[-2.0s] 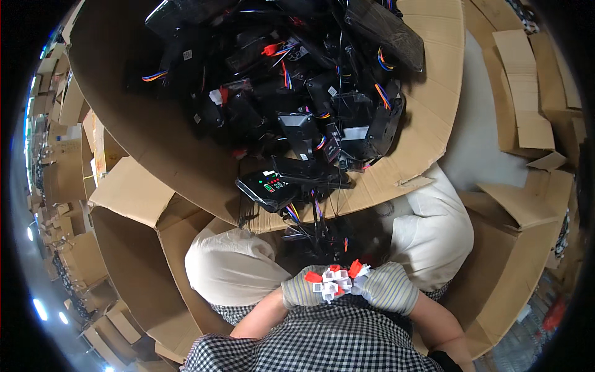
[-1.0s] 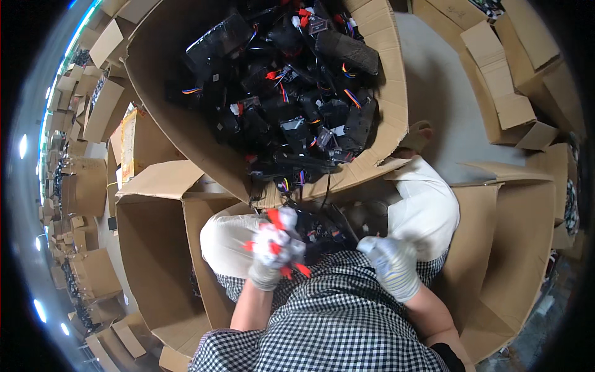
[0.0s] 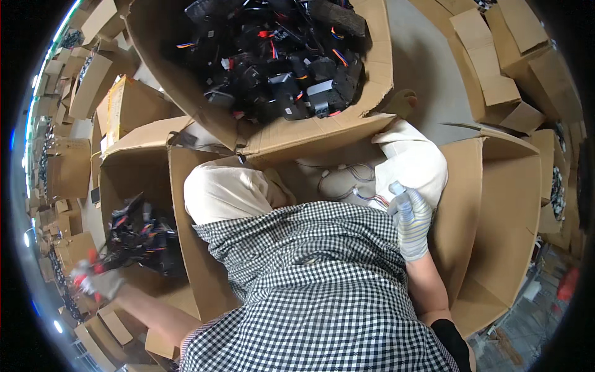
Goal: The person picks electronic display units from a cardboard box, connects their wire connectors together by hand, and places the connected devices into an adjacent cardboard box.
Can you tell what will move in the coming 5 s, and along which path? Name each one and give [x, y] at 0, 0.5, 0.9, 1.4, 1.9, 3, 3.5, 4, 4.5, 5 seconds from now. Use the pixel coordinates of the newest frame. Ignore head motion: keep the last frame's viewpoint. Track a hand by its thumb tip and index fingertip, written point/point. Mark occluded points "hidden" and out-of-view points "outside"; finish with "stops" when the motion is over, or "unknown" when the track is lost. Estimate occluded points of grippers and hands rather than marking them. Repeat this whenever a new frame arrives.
bunch of black wired display units: [138, 242] [167, 224] stops
white test connector plug: [400, 193] [387, 173] [364, 173] [347, 141] [334, 171] [329, 194] [325, 209] [326, 220] [322, 212] [287, 67]
bunch of black wired display units: hidden hidden hidden hidden hidden [289, 123] [286, 129] [296, 152] [302, 218] [282, 166]
left hand: [81, 262]/[84, 262] [136, 162]/[114, 157] [282, 77]/[275, 70] [260, 95]/[254, 88] [297, 51]/[289, 54] [294, 192]/[307, 185] [308, 205]/[316, 214] [315, 219]/[321, 226] [308, 216]/[315, 221] [281, 171]/[305, 177]
right hand: [401, 194]/[392, 190] [390, 171]/[381, 178] [365, 171]/[359, 175] [345, 142]/[341, 141] [333, 173]/[331, 167] [333, 196]/[328, 205] [334, 209]/[335, 204] [326, 218]/[337, 219] [325, 211]/[321, 201] [280, 68]/[281, 71]

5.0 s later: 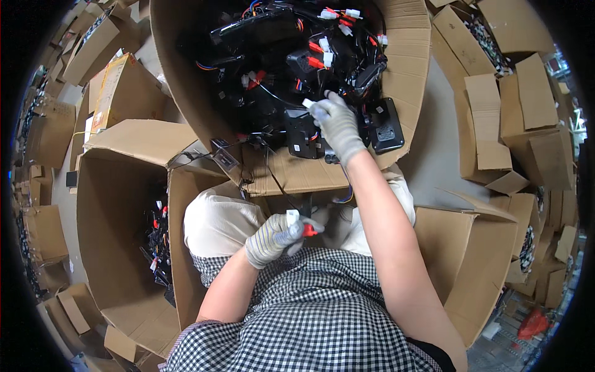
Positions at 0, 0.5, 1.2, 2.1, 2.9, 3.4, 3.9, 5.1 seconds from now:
white test connector plug: [312, 107] [300, 252] [314, 233] [335, 246] [271, 145] [319, 223] [332, 163] [321, 244]
bunch of black wired display units: [297, 219] [294, 180] [287, 182] [290, 177] [288, 175] [282, 167] [286, 167] [288, 188]
left hand: [301, 228]/[315, 229] [293, 225]/[300, 208] [297, 240]/[297, 227] [323, 259]/[324, 249] [325, 249]/[328, 243] [278, 217]/[285, 194] [276, 211]/[290, 214] [313, 255]/[312, 254]
right hand: [305, 107]/[304, 108] [295, 253]/[301, 251] [314, 234]/[315, 241] [338, 243]/[334, 258] [273, 144]/[278, 145] [324, 226]/[322, 222] [329, 162]/[329, 162] [326, 243]/[326, 246]

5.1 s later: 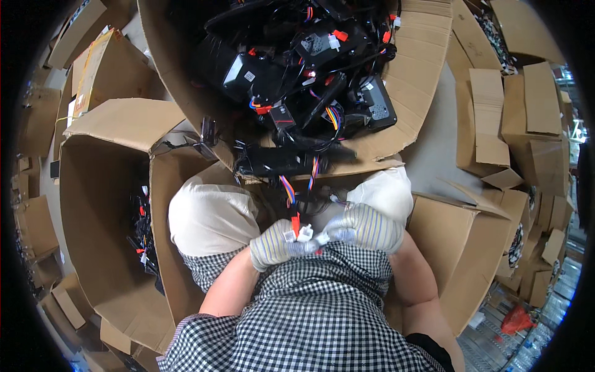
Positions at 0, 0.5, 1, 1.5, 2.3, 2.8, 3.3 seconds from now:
white test connector plug: [327, 236] [332, 243] [312, 165] [309, 222] [330, 205] [322, 223] [322, 223]
bunch of black wired display units: [293, 172] [297, 176] [280, 175] [295, 169] [300, 162] [307, 163] [305, 165]
left hand: [318, 248]/[316, 245] [324, 258]/[322, 255] [323, 264]/[329, 250] [293, 208]/[294, 193] [296, 216]/[300, 201] [303, 220]/[306, 207] [301, 218]/[306, 213]
right hand: [334, 237]/[332, 239] [333, 245]/[334, 242] [325, 165]/[317, 161] [315, 226]/[309, 223] [330, 210]/[329, 205] [334, 221]/[332, 212] [334, 220]/[324, 211]

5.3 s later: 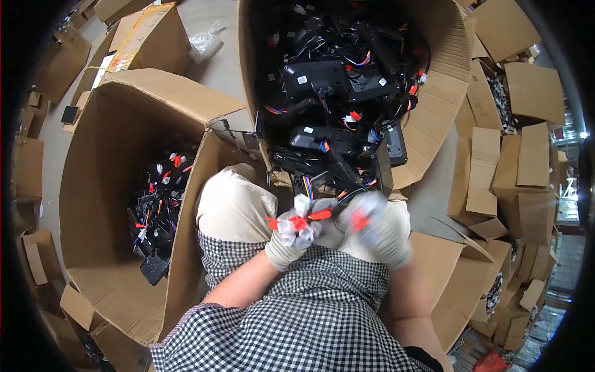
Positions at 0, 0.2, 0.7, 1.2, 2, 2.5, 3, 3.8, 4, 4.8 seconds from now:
white test connector plug: [356, 214] [360, 224] [367, 245] [356, 236] [318, 160] [351, 128] [353, 213] [353, 88] [294, 92] [328, 191]
bunch of black wired display units: [321, 172] [329, 178] [339, 183] [333, 177] [310, 175] [317, 163] [329, 158] [322, 169] [323, 168] [327, 164]
left hand: [303, 212]/[322, 203] [338, 248]/[351, 228] [333, 237]/[339, 232] [325, 226]/[324, 221] [341, 243]/[343, 228] [346, 251]/[354, 235] [317, 214]/[321, 206] [323, 251]/[337, 259] [325, 245]/[338, 246] [287, 200]/[293, 186]
right hand: [357, 213]/[355, 209] [337, 243]/[333, 237] [370, 249]/[360, 252] [360, 243]/[362, 239] [325, 162]/[324, 156] [345, 126]/[347, 123] [353, 214]/[348, 200] [355, 94]/[343, 96] [281, 99]/[285, 97] [335, 205]/[328, 190]

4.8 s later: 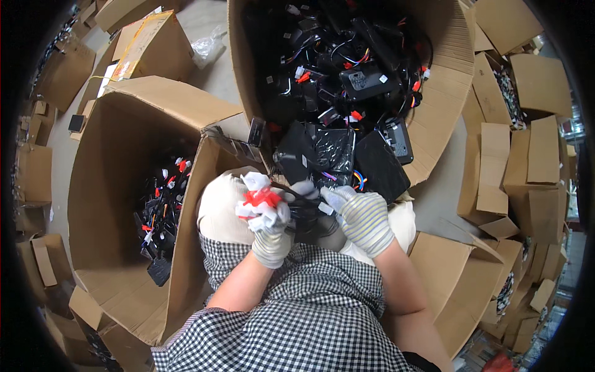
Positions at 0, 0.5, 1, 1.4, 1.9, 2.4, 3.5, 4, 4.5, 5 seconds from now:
white test connector plug: [328, 194] [351, 199] [345, 205] [345, 219] [351, 223] [343, 161] [358, 257] [351, 251] [318, 235] [311, 243]
bunch of black wired display units: [325, 167] [321, 162] [325, 161] [323, 162] [322, 163] [314, 168] [331, 163] [306, 171] [145, 189] [162, 222]
left hand: [283, 204]/[291, 190] [296, 207]/[295, 203] [303, 212]/[299, 204] [309, 221]/[308, 214] [318, 224]/[314, 222] [323, 242]/[325, 226] [314, 224]/[319, 222] unknown
right hand: [335, 208]/[328, 193] [358, 210]/[349, 195] [364, 212]/[350, 191] [365, 222]/[351, 209] [364, 224]/[351, 213] [345, 192]/[337, 171] [364, 259]/[350, 256] [356, 247]/[343, 240] [320, 241]/[314, 240] [315, 249]/[311, 249]

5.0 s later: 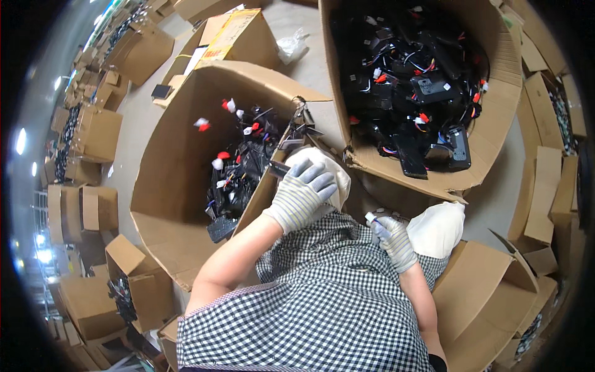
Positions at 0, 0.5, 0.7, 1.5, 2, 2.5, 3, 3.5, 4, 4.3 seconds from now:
white test connector plug: [372, 219] [388, 211] [380, 214] [305, 208] [307, 287] [311, 289] [291, 277] [291, 275] [291, 277] [293, 262]
black display unit with cable: hidden [257, 163] [252, 166] [239, 165] [230, 172] [250, 178] [253, 167] [253, 167] [254, 170] [243, 165]
left hand: [325, 215]/[335, 186] [316, 211]/[325, 188] [319, 206]/[324, 182] [290, 218]/[299, 201] [278, 277]/[296, 251] [268, 173]/[275, 176] [262, 176]/[263, 158] [253, 164]/[263, 157] [252, 163]/[261, 160] [242, 171]/[243, 165]
right hand: [375, 224]/[370, 227] [387, 217]/[381, 216] [378, 221]/[373, 217] [314, 213]/[317, 206] [317, 293]/[317, 287] [322, 297]/[316, 289] [299, 285]/[295, 280] [293, 285]/[289, 282] [293, 287]/[288, 283] [298, 272]/[299, 266]

